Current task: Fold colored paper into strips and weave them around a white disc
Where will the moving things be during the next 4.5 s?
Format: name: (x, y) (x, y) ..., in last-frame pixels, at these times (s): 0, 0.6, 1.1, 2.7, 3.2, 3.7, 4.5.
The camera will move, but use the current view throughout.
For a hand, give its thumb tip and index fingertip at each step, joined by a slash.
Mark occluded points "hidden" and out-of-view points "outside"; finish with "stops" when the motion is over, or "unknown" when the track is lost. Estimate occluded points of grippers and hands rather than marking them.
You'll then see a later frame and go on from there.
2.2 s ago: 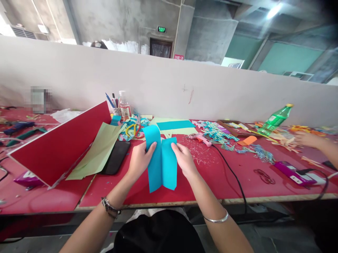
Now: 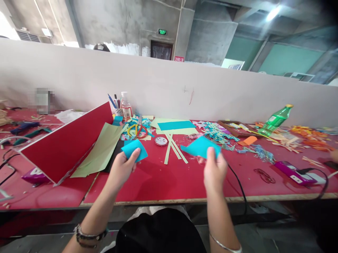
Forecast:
blue paper strip: (201, 148) (158, 171) hidden (160, 175) (160, 176) (161, 176) (165, 179)
wide blue paper piece: (134, 150) (137, 132) (184, 161) (186, 138) (177, 126) (174, 124) (174, 124)
left hand: (142, 150)/(136, 165) (146, 151)/(137, 155) (167, 184)/(172, 175) (136, 181)/(137, 168) unknown
right hand: (203, 148)/(198, 159) (195, 172)/(180, 161) unknown

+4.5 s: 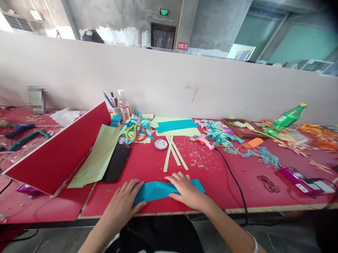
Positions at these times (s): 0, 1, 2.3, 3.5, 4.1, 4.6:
blue paper strip: (165, 190) (168, 186) (163, 185) (164, 184) stops
left hand: (143, 200)/(144, 185) (151, 195)/(155, 192) (141, 181)/(139, 181) (136, 215)/(140, 187) (167, 211)/(166, 187) (167, 214)/(166, 187)
right hand: (171, 194)/(165, 180) (170, 191)/(166, 193) (168, 180)/(172, 184) (168, 180)/(171, 183) (168, 181)/(170, 182) (191, 180)/(194, 181)

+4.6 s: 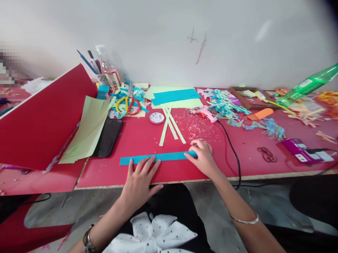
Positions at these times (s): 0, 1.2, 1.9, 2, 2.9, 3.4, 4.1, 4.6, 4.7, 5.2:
blue paper strip: (161, 157) (163, 157) (161, 158) (161, 158) (144, 165) (134, 167) (135, 173) (140, 170) (137, 170) (156, 161)
left hand: (161, 183)/(161, 161) (164, 183)/(162, 160) (164, 187)/(162, 161) (164, 186)/(162, 160) (166, 163)/(169, 155) (163, 160)/(158, 161) (161, 163)/(168, 157) (173, 189)/(175, 163) (167, 191)/(171, 164) (148, 190)/(154, 163)
right hand: (187, 153)/(190, 153) (196, 149)/(200, 155) (165, 182)/(166, 159) (173, 178)/(173, 157) (189, 159)/(187, 156) (180, 156)/(183, 159) (180, 154)/(184, 158) (180, 154)/(183, 157) (180, 154)/(183, 157) (184, 152)/(188, 156)

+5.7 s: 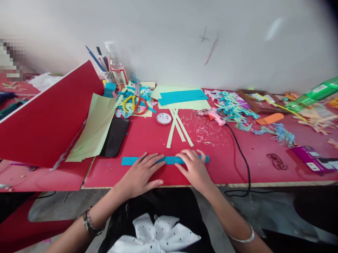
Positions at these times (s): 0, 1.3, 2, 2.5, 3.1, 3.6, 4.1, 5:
blue paper strip: (168, 160) (165, 160) (163, 159) (156, 159) (155, 159) (162, 158) (160, 158) (146, 158)
left hand: (162, 182)/(168, 163) (159, 159)/(161, 155) (159, 161)/(159, 156) (139, 161)/(140, 155) (152, 181)/(155, 164) (164, 192)/(160, 164) (154, 187)/(154, 163) (173, 157)/(173, 153)
right hand: (177, 163)/(176, 157) (193, 158)/(195, 156) (176, 165)/(174, 151) (162, 169)/(165, 149) (163, 169)/(165, 150) (162, 184)/(160, 160) (192, 168)/(188, 156) (190, 155)/(189, 156)

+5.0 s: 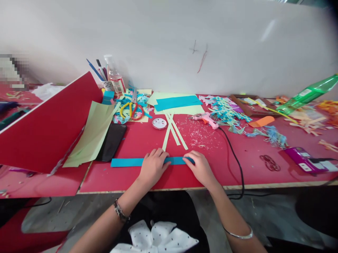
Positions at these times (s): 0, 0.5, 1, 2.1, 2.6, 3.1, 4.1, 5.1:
blue paper strip: (142, 162) (141, 163) (147, 163) (149, 162) (148, 162) (149, 162) (152, 162) (136, 165)
left hand: (167, 161)/(168, 157) (164, 157)/(167, 155) (176, 189)/(183, 164) (162, 190)/(168, 164) (169, 191)/(173, 164) (175, 191)/(176, 165) (177, 193)/(177, 164) (170, 162)/(171, 158)

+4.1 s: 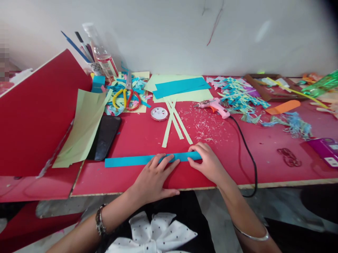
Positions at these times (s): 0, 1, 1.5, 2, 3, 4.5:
blue paper strip: (151, 160) (133, 164) (118, 165) (164, 159) (169, 174) hidden
left hand: (179, 195)/(179, 161) (171, 160)/(173, 154) (168, 158)/(162, 162) (121, 153)/(114, 157) (168, 171)/(161, 177) unknown
right hand: (191, 157)/(189, 153) (186, 156)/(181, 153) (173, 160)/(176, 167) (205, 159)/(206, 165) (176, 167)/(177, 172) (221, 144)/(221, 151)

